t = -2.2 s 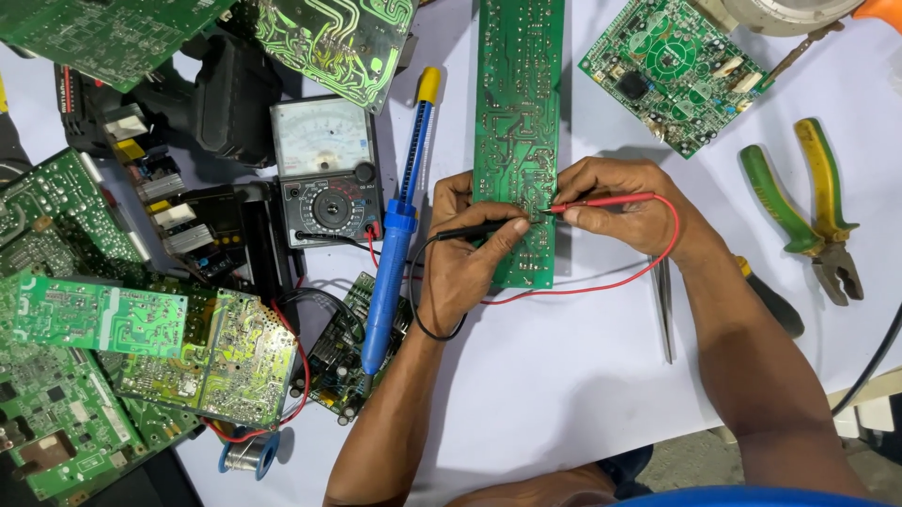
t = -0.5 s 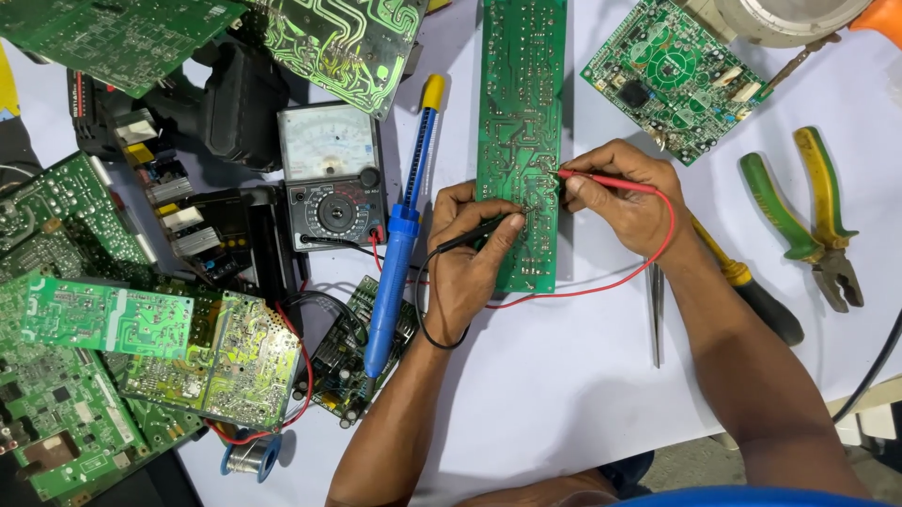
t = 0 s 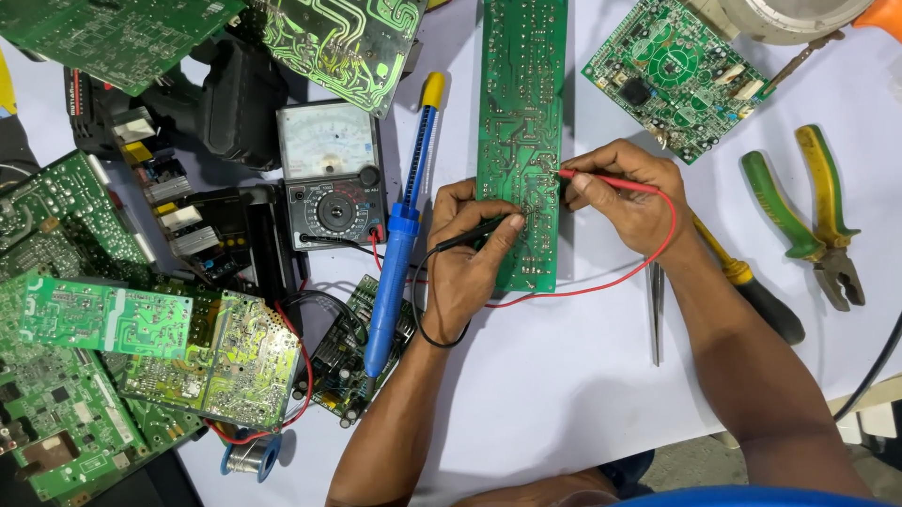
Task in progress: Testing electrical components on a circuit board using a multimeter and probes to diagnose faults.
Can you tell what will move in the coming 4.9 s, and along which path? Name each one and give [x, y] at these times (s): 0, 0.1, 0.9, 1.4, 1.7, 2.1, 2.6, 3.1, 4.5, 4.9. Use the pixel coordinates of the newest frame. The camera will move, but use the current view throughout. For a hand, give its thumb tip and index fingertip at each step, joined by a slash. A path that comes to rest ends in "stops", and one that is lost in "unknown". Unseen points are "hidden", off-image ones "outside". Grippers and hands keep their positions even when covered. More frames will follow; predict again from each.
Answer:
red multimeter probe: [606, 180] [604, 173] [598, 178] [598, 178] [602, 177] [604, 182] [605, 184] [599, 201] [597, 208] [598, 212]
left hand: [518, 218]/[515, 209] [518, 219]/[514, 208] [518, 218]/[516, 211] [515, 219]/[515, 211] [516, 217]/[514, 210] [512, 217]/[512, 209] [512, 217]/[511, 214] [519, 222]/[517, 218] [527, 233]/[524, 229] [528, 234]/[525, 230]
right hand: [577, 180]/[574, 168] [577, 174]/[574, 158] [571, 181]/[569, 164] [569, 181]/[566, 165] [576, 178]/[574, 164] [580, 180]/[578, 170] [577, 184]/[575, 171] [570, 210]/[567, 199] [565, 222]/[560, 207] [566, 226]/[559, 211]

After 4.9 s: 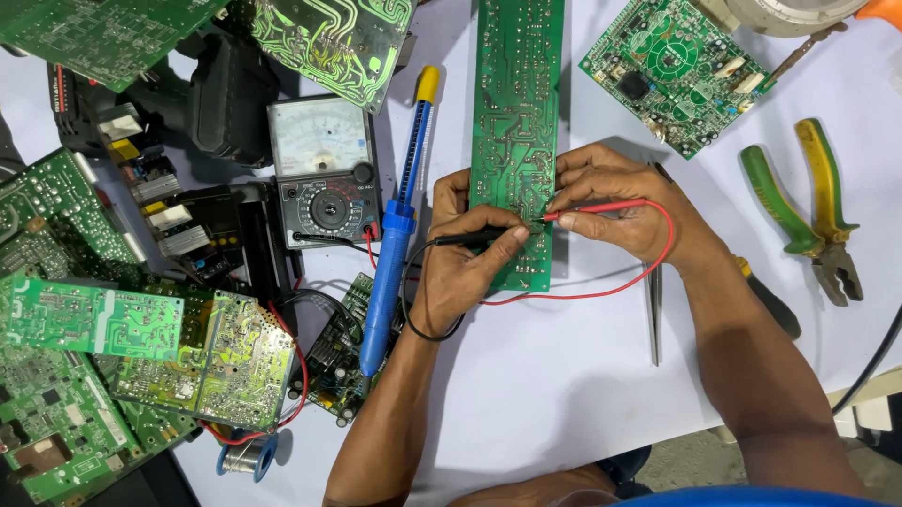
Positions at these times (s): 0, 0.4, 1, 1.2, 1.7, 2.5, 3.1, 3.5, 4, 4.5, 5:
red multimeter probe: [595, 208] [597, 212] [599, 216] [599, 216] [601, 221] [598, 209] [601, 208] [600, 200] [603, 198] [604, 192] [606, 190]
left hand: [524, 232]/[521, 227] [519, 226]/[517, 220] [519, 227]/[516, 229] [519, 227]/[516, 229] [516, 228]/[513, 231] [514, 223]/[512, 223] [521, 225]/[518, 223] [513, 218]/[513, 213] [518, 221]/[516, 216] [509, 215]/[511, 206] [521, 219]/[519, 204]
right hand: [562, 223]/[555, 208] [568, 227]/[561, 214] [572, 234]/[566, 223] [572, 234]/[567, 225] [572, 238]/[567, 228] [568, 226]/[565, 215] [574, 220]/[567, 213] [578, 213]/[570, 206] [575, 211]/[571, 206] [574, 204]/[571, 202] [577, 195]/[574, 195]

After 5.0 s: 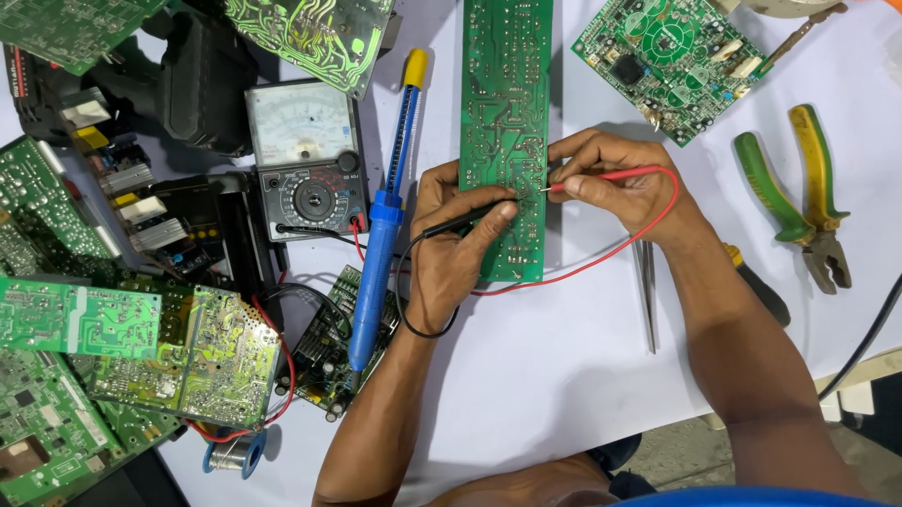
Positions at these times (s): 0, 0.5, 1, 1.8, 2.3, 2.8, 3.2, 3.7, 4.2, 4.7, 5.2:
red multimeter probe: [598, 177] [598, 175] [598, 171] [600, 169] [600, 171] [586, 176] [591, 177] [579, 179] [572, 188] stops
black multimeter probe: [464, 220] [478, 218] [473, 215] [473, 211] [460, 213] [463, 217] [462, 217] [454, 217] [450, 218] stops
left hand: [511, 208]/[509, 192] [526, 212]/[522, 189] [521, 204]/[516, 183] [522, 196]/[515, 178] [508, 189]/[505, 175] [507, 199]/[509, 187] [508, 197]/[506, 187] [493, 192]/[499, 192] [489, 191]/[494, 189] [485, 195]/[490, 204] [486, 194]/[491, 202]
right hand: [569, 183]/[565, 183] [568, 179]/[566, 177] [566, 174]/[563, 172] [565, 171]/[562, 169] [567, 172]/[564, 171] [555, 176]/[550, 170] [559, 180]/[556, 174] [548, 180]/[543, 173] [543, 191]/[537, 181] [540, 189]/[536, 180] [539, 188]/[534, 173]

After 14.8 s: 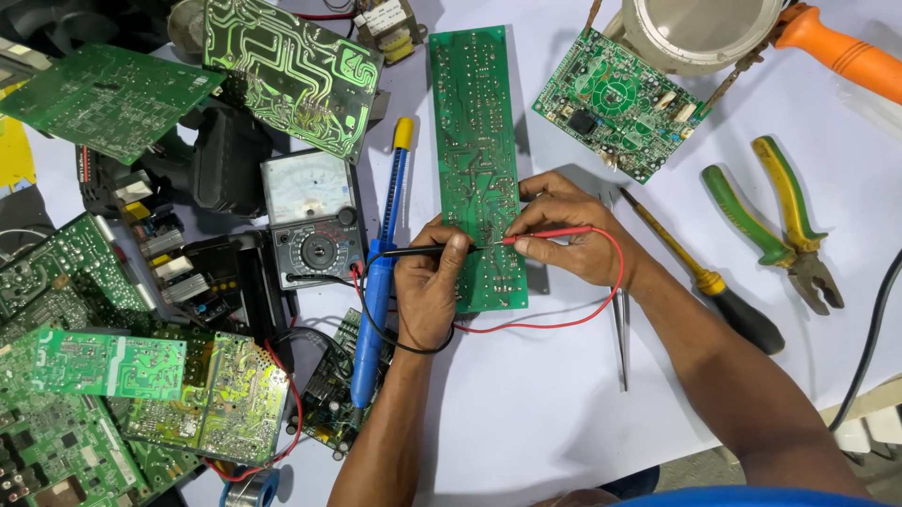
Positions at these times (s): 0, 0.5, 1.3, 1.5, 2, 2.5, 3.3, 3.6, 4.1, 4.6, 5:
long green circuit board: [478, 168] [475, 168] [474, 168] [475, 168] [476, 169] [475, 168] [476, 170] [473, 169] [472, 178] stops
black multimeter probe: [426, 251] [424, 251] [424, 252] [425, 252] [424, 251] [424, 250] [425, 250] [422, 248] [423, 250] [422, 256] [433, 267]
left hand: [459, 236]/[469, 250] [459, 236]/[467, 250] [459, 238]/[468, 249] [458, 236]/[468, 249] [459, 237]/[467, 249] [459, 236]/[467, 251] [460, 238]/[468, 252] [458, 233]/[466, 245] [459, 238]/[465, 249] [460, 247]/[463, 255] [476, 255]/[471, 255]

